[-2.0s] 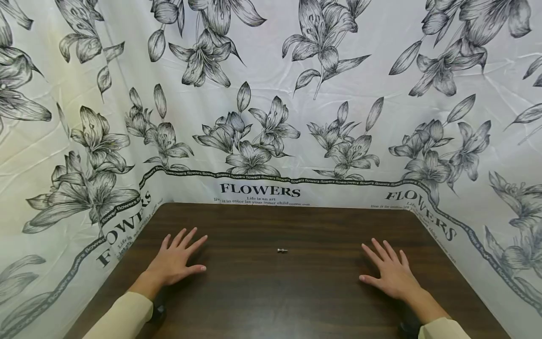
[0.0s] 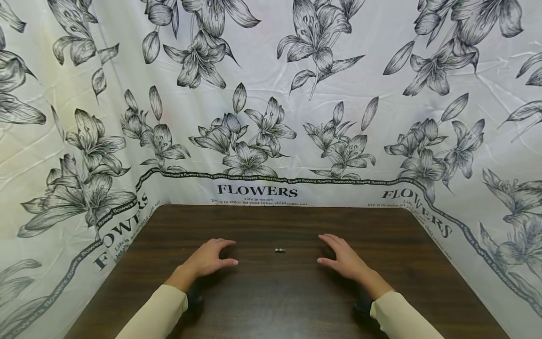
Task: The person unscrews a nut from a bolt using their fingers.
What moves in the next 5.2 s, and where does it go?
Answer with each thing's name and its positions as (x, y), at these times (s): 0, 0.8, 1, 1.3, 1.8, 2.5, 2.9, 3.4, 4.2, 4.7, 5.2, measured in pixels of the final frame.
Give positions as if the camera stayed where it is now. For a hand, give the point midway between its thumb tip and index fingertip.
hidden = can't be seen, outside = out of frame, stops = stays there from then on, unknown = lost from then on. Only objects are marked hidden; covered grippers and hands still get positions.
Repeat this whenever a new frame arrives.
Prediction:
left hand: (230, 253) (247, 250) (251, 248) (258, 249) (268, 249) (273, 252) (276, 250) (281, 245) (283, 246) (280, 245) (277, 245)
right hand: (313, 250) (297, 248) (294, 248) (289, 248) (281, 249) (279, 253) (281, 250) (283, 248) (286, 248) (281, 248) (278, 247)

